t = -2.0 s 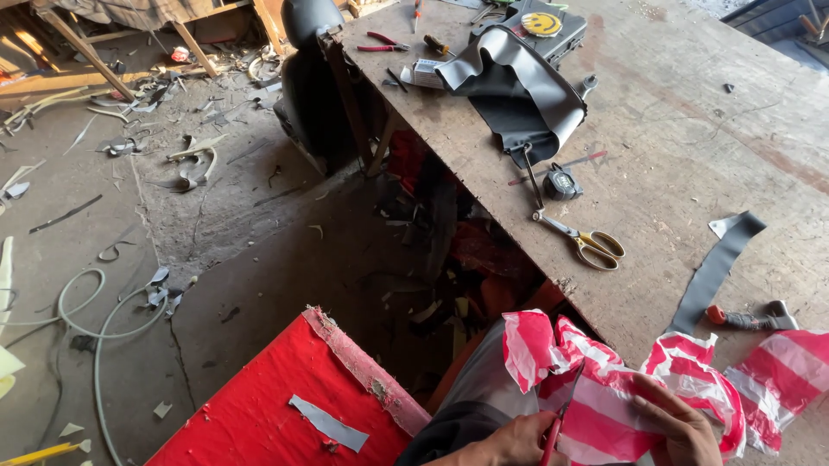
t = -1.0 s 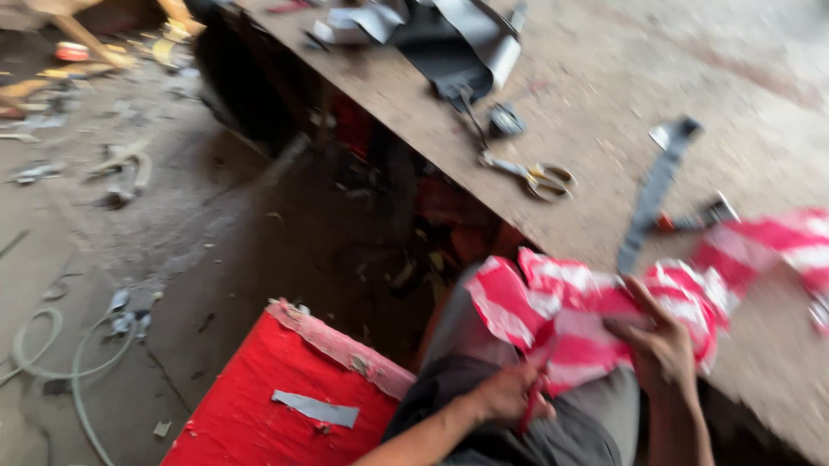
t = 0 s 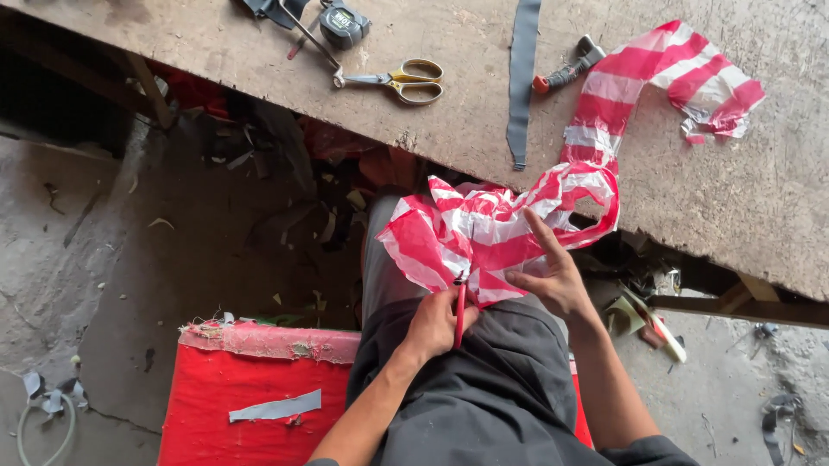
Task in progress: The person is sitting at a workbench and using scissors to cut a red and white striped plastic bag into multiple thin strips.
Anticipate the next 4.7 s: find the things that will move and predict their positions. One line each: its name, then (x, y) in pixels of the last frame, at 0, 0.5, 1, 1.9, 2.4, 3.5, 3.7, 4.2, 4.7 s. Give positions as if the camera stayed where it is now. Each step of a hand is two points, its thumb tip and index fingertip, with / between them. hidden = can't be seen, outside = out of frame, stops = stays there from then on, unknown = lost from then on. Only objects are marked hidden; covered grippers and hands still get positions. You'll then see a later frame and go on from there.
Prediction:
red-handled scissors: (461, 306) (451, 328) (441, 312) (452, 304) (448, 262) (299, 198) (435, 248) (473, 258) (466, 264)
red and white striped plastic bag: (492, 236) (496, 238) (499, 242) (482, 237) (478, 227) (437, 221) (456, 220) (488, 231) (489, 231)
red and white striped plastic strip: hidden hidden hidden hidden hidden (496, 174) (489, 210) (666, 157) (637, 143)
left hand: (478, 313)/(475, 308) (462, 335)/(456, 328) (459, 320)/(444, 317) (468, 327)/(470, 301) (484, 282)/(462, 260) (358, 210)/(322, 190) (459, 258)/(427, 217) (457, 286)/(449, 268) (458, 284)/(450, 264)
right hand: (502, 279)/(525, 212) (535, 262)/(532, 220) (525, 282)/(505, 219) (519, 286)/(503, 205) (500, 265)/(493, 210) (514, 214)/(499, 223) (520, 222)/(517, 238) (737, 104)/(725, 79) (669, 75)/(670, 63)

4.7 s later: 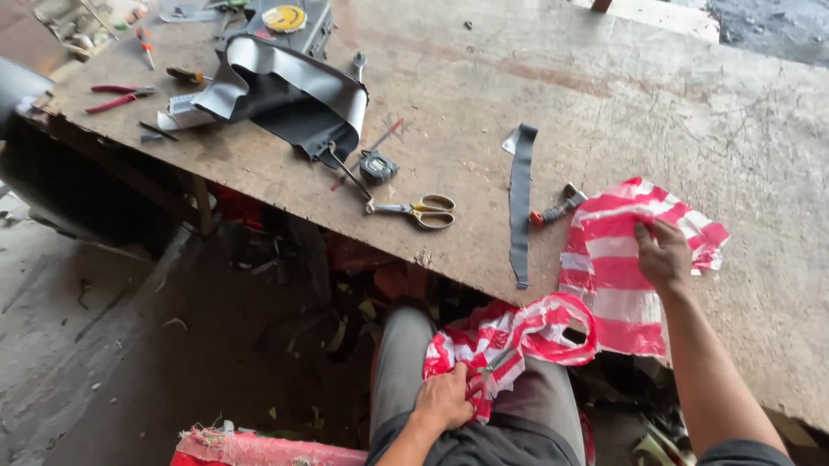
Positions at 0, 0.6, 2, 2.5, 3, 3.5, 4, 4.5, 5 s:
red-handled scissors: (477, 378) (480, 373) (462, 357) (449, 367) (452, 359) (430, 358) (464, 384) (452, 359) (444, 370)
red and white striped plastic bag: (499, 346) (500, 345) (489, 383) (513, 371) (492, 376) (503, 353) (484, 339) (497, 375) (476, 360)
red and white striped plastic strip: (624, 272) (620, 276) (604, 278) stops
left hand: (469, 400)/(461, 377) (468, 400)/(462, 378) (497, 387)/(498, 360) (490, 385)/(465, 358) (489, 390)/(483, 365) (470, 357)/(452, 358) (491, 385)/(470, 366) (488, 366)/(466, 363) (460, 355)/(449, 355)
right hand: (640, 220)/(639, 212) (594, 265)/(633, 240) (500, 373)/(486, 362) (537, 348)/(536, 350) (508, 384)/(492, 370) (522, 348)/(520, 359) (512, 349)/(496, 362) (512, 347)/(490, 366) (501, 355)/(497, 345)

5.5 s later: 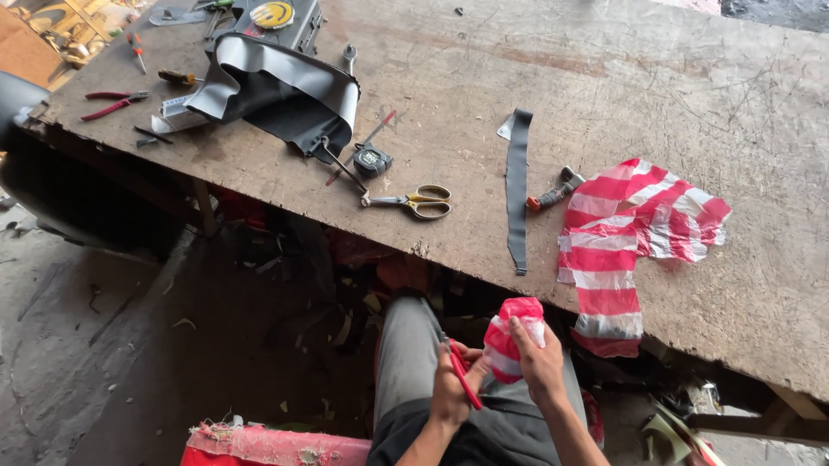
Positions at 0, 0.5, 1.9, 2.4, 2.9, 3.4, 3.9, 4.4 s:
red-handled scissors: (457, 366) (463, 373) (472, 353) (448, 348) (450, 352) (387, 327) (441, 345) (437, 337)
red and white striped plastic bag: (513, 339) (497, 358) (497, 365) (482, 362) (493, 355) (503, 362) (498, 341) (493, 363)
left hand: (487, 355)/(468, 354) (488, 384)/(477, 361) (492, 361)/(471, 358) (470, 356)/(459, 351) (480, 354)/(467, 347) (425, 320)/(425, 325) (482, 353)/(468, 341) (476, 348)/(460, 346)
right hand: (507, 323)/(507, 332) (513, 338)/(488, 343) (498, 368)/(495, 350) (491, 362)/(478, 352) (513, 325)/(487, 347) (510, 366)/(502, 343) (509, 332)/(495, 329) (493, 395)/(489, 312)

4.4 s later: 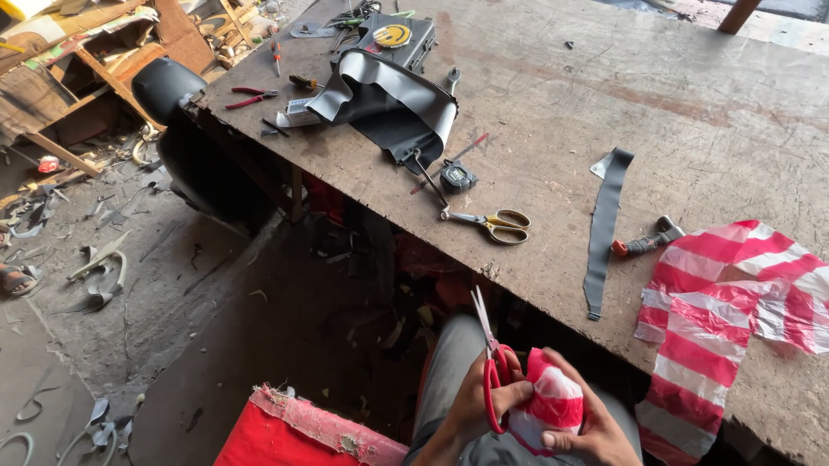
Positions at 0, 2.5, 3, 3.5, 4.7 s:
red-handled scissors: (495, 360) hidden hidden (538, 445) (539, 445)
red and white striped plastic bag: (549, 401) (548, 386) (540, 386) (544, 381) (545, 378)
right hand: (544, 433)/(552, 348) (538, 364)/(533, 377) (526, 368)/(519, 366) (531, 360)/(527, 354) (533, 354)/(531, 363)

